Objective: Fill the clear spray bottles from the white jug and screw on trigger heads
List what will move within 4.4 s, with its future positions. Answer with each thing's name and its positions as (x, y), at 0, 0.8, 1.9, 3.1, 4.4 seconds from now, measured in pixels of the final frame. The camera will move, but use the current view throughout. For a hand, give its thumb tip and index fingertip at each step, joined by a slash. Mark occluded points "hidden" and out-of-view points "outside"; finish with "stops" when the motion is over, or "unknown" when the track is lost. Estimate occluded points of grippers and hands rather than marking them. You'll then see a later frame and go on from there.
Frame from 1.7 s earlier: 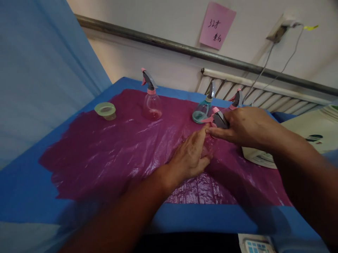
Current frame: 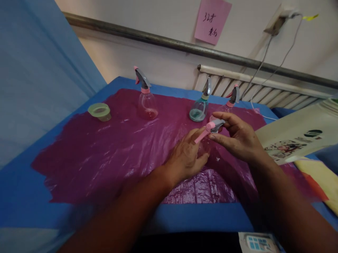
clear pink spray bottle: (205, 146) (206, 148) (204, 146) (205, 146) (175, 112)
pink and grey trigger head: (214, 126) (214, 128) (214, 121) (214, 122) (176, 85)
left hand: (208, 153)/(211, 127) (208, 156)/(211, 130) (203, 154)/(208, 128) (204, 154)/(207, 128) (200, 150)/(201, 148)
right hand: (208, 138)/(212, 115) (212, 138)/(220, 112) (208, 135)/(219, 114) (210, 135)/(215, 121) (174, 95)/(181, 75)

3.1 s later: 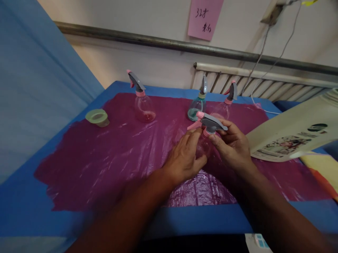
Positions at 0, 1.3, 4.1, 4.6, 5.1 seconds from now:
clear pink spray bottle: (204, 146) (174, 113) (175, 105) stops
pink and grey trigger head: (210, 123) (172, 87) (176, 81) stops
clear pink spray bottle: (145, 109) (145, 109) (200, 151) stops
pink and grey trigger head: (136, 82) (136, 82) hidden (205, 134) (213, 136)
left hand: (204, 155)/(205, 129) (199, 151)/(200, 149) (207, 152)/(204, 134) stops
right hand: (208, 135)/(212, 121) (170, 96)/(175, 75) unknown

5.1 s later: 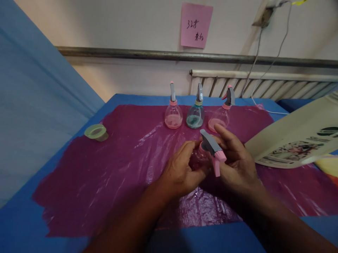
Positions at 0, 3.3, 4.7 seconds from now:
clear pink spray bottle: (201, 159) (193, 156) (194, 158)
pink and grey trigger head: (212, 148) (95, 170) (95, 170)
left hand: (210, 166)/(205, 146) (197, 162)/(191, 139) (202, 164)/(193, 142)
right hand: (208, 155)/(216, 125) (200, 159)/(203, 137) (196, 166)/(195, 138)

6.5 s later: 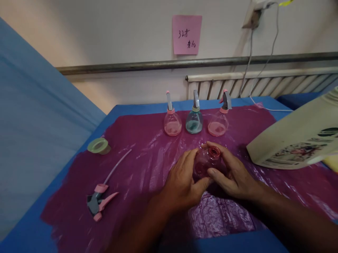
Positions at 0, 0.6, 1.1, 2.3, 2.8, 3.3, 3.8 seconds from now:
clear pink spray bottle: (207, 162) (207, 164) (207, 164) (210, 160) (202, 165) stops
left hand: (210, 179)/(201, 150) (208, 176)/(200, 153) (214, 181)/(201, 149) (207, 171)/(205, 149) (203, 166)/(202, 150) (206, 174)/(198, 145) (207, 176)/(195, 143)
right hand: (208, 171)/(207, 143) (207, 169)/(204, 147) (209, 171)/(205, 146) (219, 160)/(210, 143) (206, 176)/(204, 147) (206, 182)/(204, 145) (203, 180)/(199, 147)

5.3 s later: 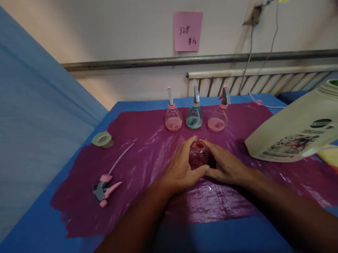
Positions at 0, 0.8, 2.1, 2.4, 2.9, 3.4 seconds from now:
left hand: (205, 168)/(195, 137) (200, 160)/(193, 138) (200, 159)/(194, 142) (201, 161)/(195, 142) (197, 155)/(188, 133) (197, 167)/(185, 140)
right hand: (200, 171)/(196, 143) (196, 172)/(201, 136) (197, 171)/(197, 138) stops

